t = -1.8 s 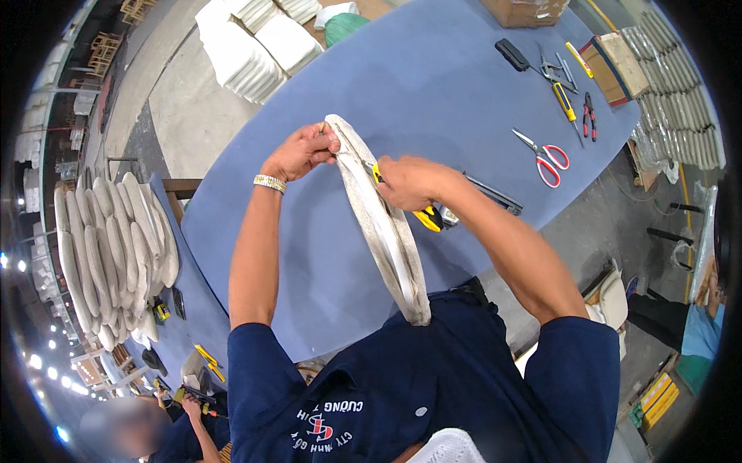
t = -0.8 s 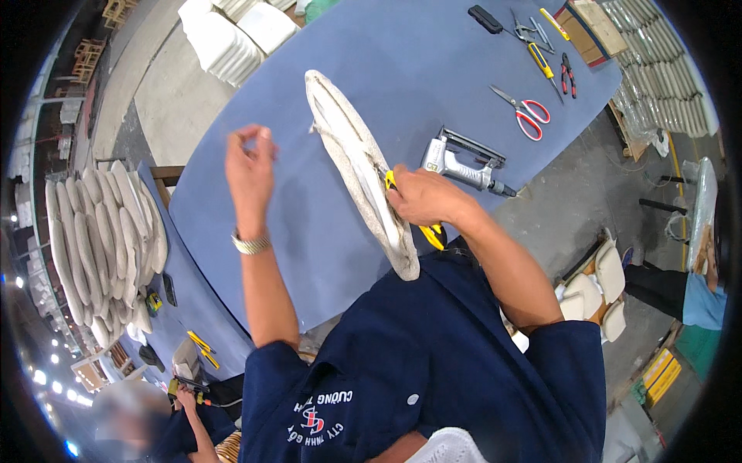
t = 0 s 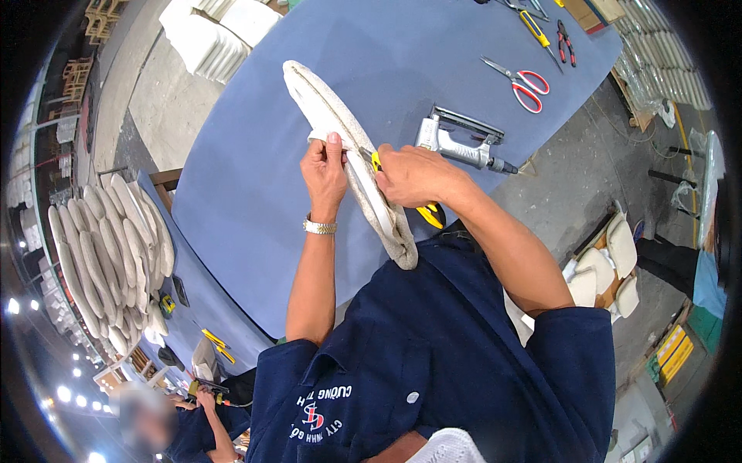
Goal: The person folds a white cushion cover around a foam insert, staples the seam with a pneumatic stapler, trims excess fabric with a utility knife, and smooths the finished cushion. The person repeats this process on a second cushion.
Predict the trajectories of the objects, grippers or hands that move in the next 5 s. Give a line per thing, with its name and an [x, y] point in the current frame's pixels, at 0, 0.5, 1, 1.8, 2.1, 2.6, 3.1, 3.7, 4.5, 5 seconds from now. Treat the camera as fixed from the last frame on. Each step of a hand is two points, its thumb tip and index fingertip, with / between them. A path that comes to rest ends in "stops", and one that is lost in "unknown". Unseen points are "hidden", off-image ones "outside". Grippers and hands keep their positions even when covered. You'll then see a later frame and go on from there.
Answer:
cream fabric-covered cushion: [354, 160] [358, 158] [351, 166] [347, 169] [357, 168] [359, 155] [347, 161] [320, 181] stops
yellow utility knife: [403, 188] [428, 234] [422, 249] [414, 273] [424, 288] [426, 294] [401, 308] [463, 136] [493, 119] [493, 119]
strip of cream fabric: [328, 137] [340, 144] [312, 185] [363, 208] [373, 207] [370, 196] [318, 188] [366, 208] [569, 224] hidden
left hand: [335, 134]/[341, 153] [326, 128]/[335, 137] [320, 183]/[343, 200] [351, 189]/[365, 200] [354, 186]/[371, 194] [351, 178]/[368, 186] [319, 184]/[330, 189] [377, 213]/[380, 208] [557, 217]/[562, 190] [386, 215]/[351, 203]
right hand: [381, 179]/[394, 167] [409, 228]/[422, 214] [407, 238]/[420, 226] [399, 253]/[412, 236] [409, 263]/[425, 250] [412, 271]/[429, 257] [388, 284]/[398, 265] [464, 139]/[450, 109] [567, 223]/[563, 221] [507, 137]/[505, 114]

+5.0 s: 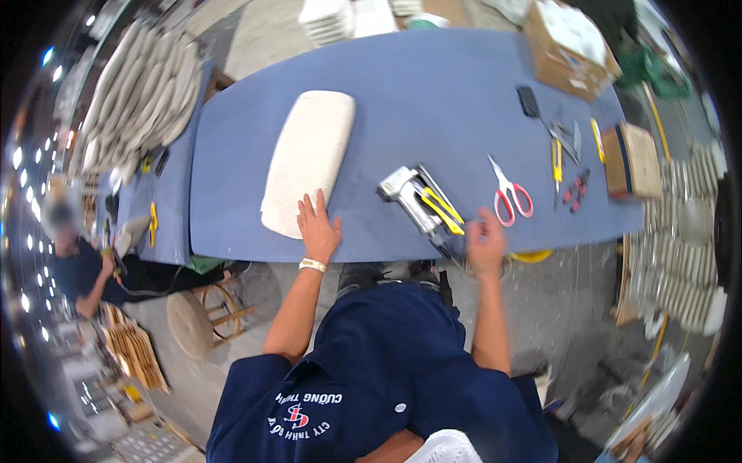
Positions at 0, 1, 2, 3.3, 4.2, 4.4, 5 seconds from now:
cream fabric-covered cushion: [308, 162] [298, 153] [318, 155] [339, 113] [326, 169] [327, 167] [318, 167]
left hand: [335, 219]/[318, 190] [300, 204]/[281, 161] [300, 124]/[306, 115] [322, 181]/[310, 148] [293, 235]/[281, 195] [321, 197]/[310, 156] [329, 77]/[353, 78]
right hand: [469, 227]/[482, 210] [480, 150]/[496, 143] [295, 128]/[320, 108] [338, 111]/[370, 101] [359, 77]/[356, 80] [361, 82]/[345, 93] [369, 89]/[362, 86]

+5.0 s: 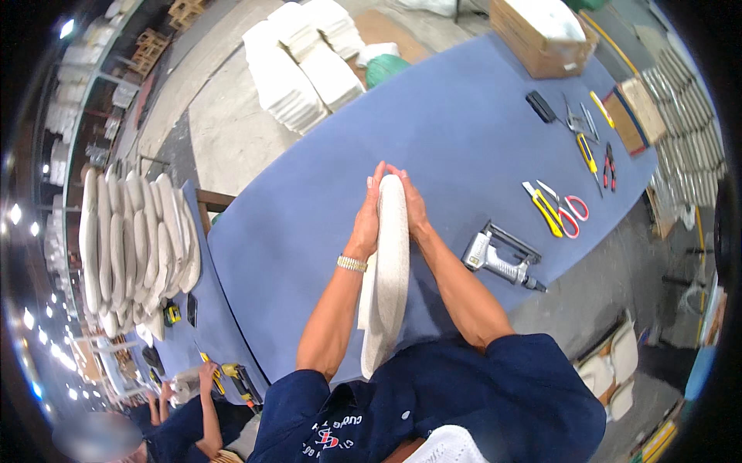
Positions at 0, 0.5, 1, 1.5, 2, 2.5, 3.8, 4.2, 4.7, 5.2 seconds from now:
cream fabric-covered cushion: [388, 272] [355, 259] [360, 280] [372, 209] [390, 261] [383, 272] [388, 240] [394, 252] [380, 243] [350, 288]
left hand: [368, 177]/[382, 163] [369, 291]/[302, 212] [348, 267]/[293, 200] [396, 280]/[372, 262] [380, 317]/[356, 292] [398, 288]/[368, 265] [387, 294]/[350, 247] [387, 297]/[334, 249] [383, 272]/[327, 194] [353, 341]/[307, 285]
right hand: [405, 168]/[387, 164] [364, 190]/[352, 146] [297, 149]/[313, 172] [337, 82]/[338, 112] [411, 174]/[412, 179] [410, 176]/[406, 183] [397, 104]/[384, 133] [379, 106]/[365, 143] [331, 107]/[320, 114] [333, 159]/[321, 180]

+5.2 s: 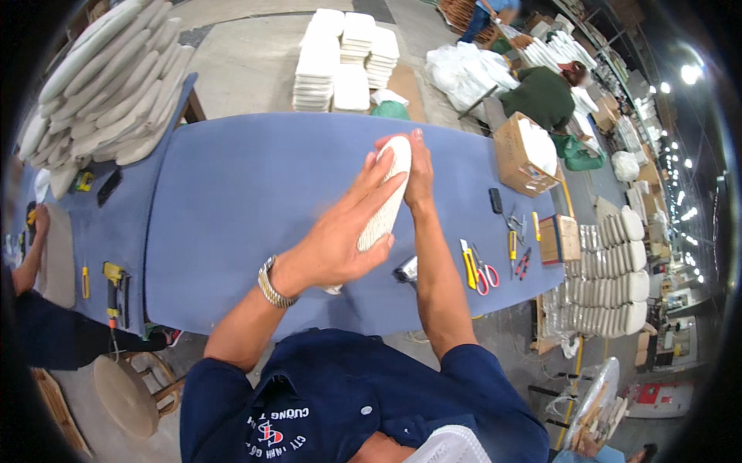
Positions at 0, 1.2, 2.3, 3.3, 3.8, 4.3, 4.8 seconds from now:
cream fabric-covered cushion: [380, 208] [279, 287] [339, 272] [331, 268] [345, 272] [359, 272] [340, 277]
left hand: [386, 237]/[401, 171] [243, 326]/[239, 250] [334, 298]/[328, 259] [351, 271]/[332, 245] [390, 222]/[369, 221] [381, 249]/[356, 232] [394, 247]/[371, 228]
right hand: [422, 129]/[384, 137] [357, 218]/[339, 231] [403, 209]/[406, 198] outside [621, 432]/[616, 435] [459, 279]/[466, 268] [500, 249]/[506, 249]

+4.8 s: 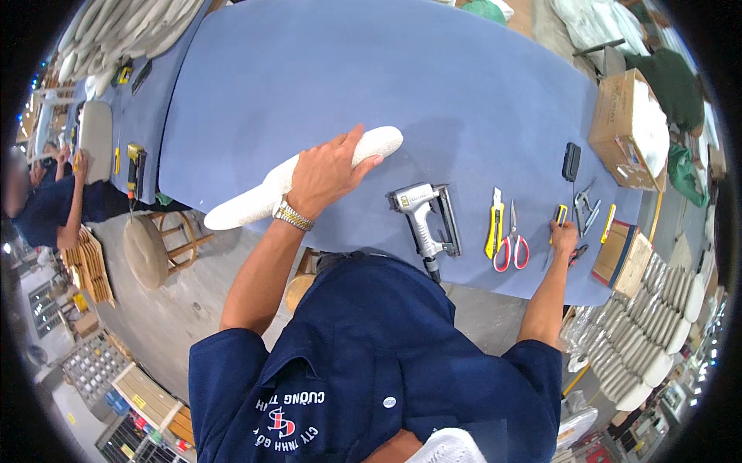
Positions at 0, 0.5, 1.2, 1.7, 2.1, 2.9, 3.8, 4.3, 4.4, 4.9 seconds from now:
cream fabric-covered cushion: [296, 179] [296, 182] [297, 183] [299, 177] [314, 183] [210, 196] [221, 225] [310, 205] [329, 214] [342, 218]
yellow-handled screwdriver: [558, 225] [579, 185] [466, 126] [459, 149] [475, 153] [523, 199] stops
silver pneumatic stapler: [425, 220] [425, 220] [425, 220] [425, 220] [425, 220] [425, 220] [425, 220] [425, 220] [425, 220] [454, 200]
left hand: [379, 159]/[361, 128] [396, 148]/[377, 125] [392, 163]/[372, 143] [385, 161]/[367, 139] [364, 160]/[346, 132] [168, 238]/[132, 189] [122, 308]/[138, 282] [226, 254]/[231, 235] [241, 260]/[245, 243] [258, 236]/[263, 238]
right hand: [557, 220]/[564, 224] [585, 187]/[585, 164] [439, 111]/[433, 106] [449, 140]/[440, 131] [458, 136]/[446, 132] [527, 190]/[535, 187] [307, 181]/[296, 169] [410, 162]/[400, 144] [429, 200]/[430, 180] [448, 219]/[462, 196]

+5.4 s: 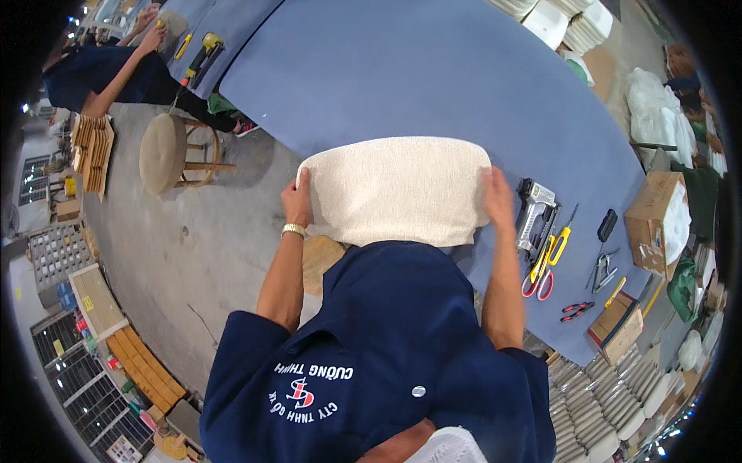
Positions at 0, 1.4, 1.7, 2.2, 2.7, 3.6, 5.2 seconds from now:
cream fabric-covered cushion: [397, 191] [433, 188] [427, 188] [445, 127] [468, 152] [464, 146] [428, 140]
left hand: [308, 169]/[310, 179] [408, 174]/[405, 149] [330, 201]/[331, 211] [443, 134]/[403, 93] [464, 189]/[452, 128] [475, 173]/[460, 116] [474, 86]/[476, 77]
right hand: [499, 172]/[497, 171] [524, 186]/[518, 175] [519, 183]/[511, 178] [444, 235]/[440, 232] [530, 146]/[528, 132] [498, 109]/[497, 101] [461, 144]/[478, 133]

